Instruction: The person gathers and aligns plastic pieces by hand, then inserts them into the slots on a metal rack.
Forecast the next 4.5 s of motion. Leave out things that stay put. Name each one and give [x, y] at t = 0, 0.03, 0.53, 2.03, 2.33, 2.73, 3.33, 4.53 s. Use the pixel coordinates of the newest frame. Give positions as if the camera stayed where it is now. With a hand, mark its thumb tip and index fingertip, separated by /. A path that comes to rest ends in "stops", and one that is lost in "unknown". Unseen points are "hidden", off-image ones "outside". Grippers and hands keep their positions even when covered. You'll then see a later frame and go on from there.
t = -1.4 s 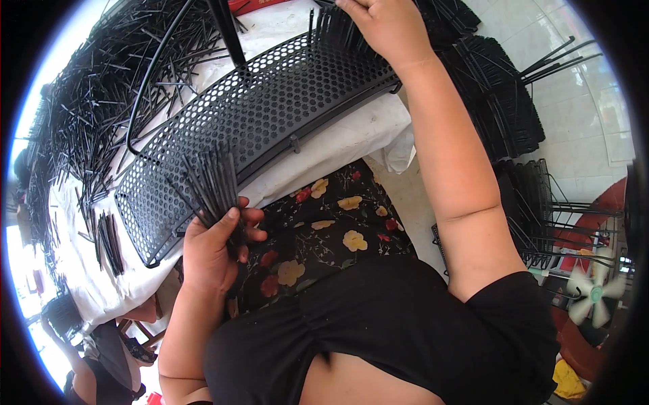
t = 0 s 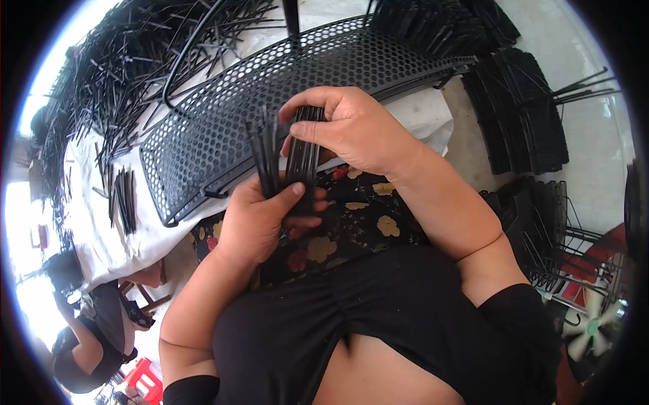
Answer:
bunch of black plastic sticks: [303, 154] [303, 152] [413, 15] hidden hidden hidden hidden hidden
bunch of black plastic sticks: [267, 160] [263, 160] [234, 156] [237, 154] [237, 155] [238, 151] [261, 148] [304, 186]
left hand: [297, 184]/[305, 178] [294, 185]/[302, 177] [257, 175]/[272, 173] [251, 177]/[265, 176] [250, 178]/[264, 179] [248, 175]/[264, 175] [269, 171]/[286, 169] [311, 198]/[321, 197]
right hand: [294, 122]/[281, 114] [296, 116]/[282, 111] [429, 1]/outside outside outside outside [304, 85]/[302, 81] [290, 172]/[274, 156]

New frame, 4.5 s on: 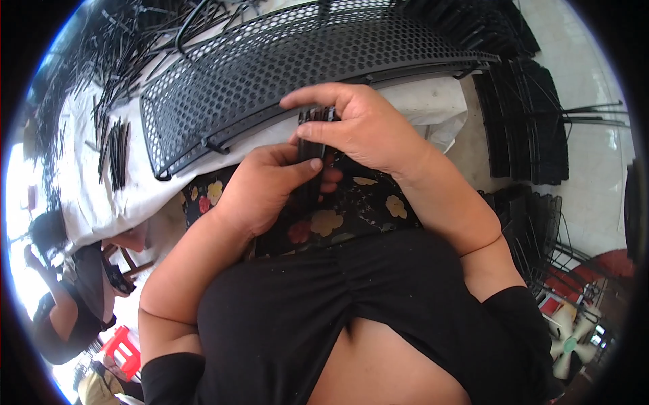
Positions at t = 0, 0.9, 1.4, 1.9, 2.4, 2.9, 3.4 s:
bunch of black plastic sticks: [313, 149] [470, 26] [462, 24] hidden hidden hidden hidden
small pile of black plastic sticks: [118, 154] [118, 154] [118, 154] [118, 154] [118, 154] [118, 154] [100, 157]
left hand: [319, 162]/[329, 164] [311, 195]/[314, 165] [309, 192]/[314, 164] [309, 189]/[310, 160] [281, 193]/[287, 157] [89, 175]/[88, 175] [132, 163]/[96, 158]
right hand: [302, 131]/[286, 114] [490, 19]/[491, 12] [488, 20]/[489, 10] outside outside outside [429, 43]/[434, 24]

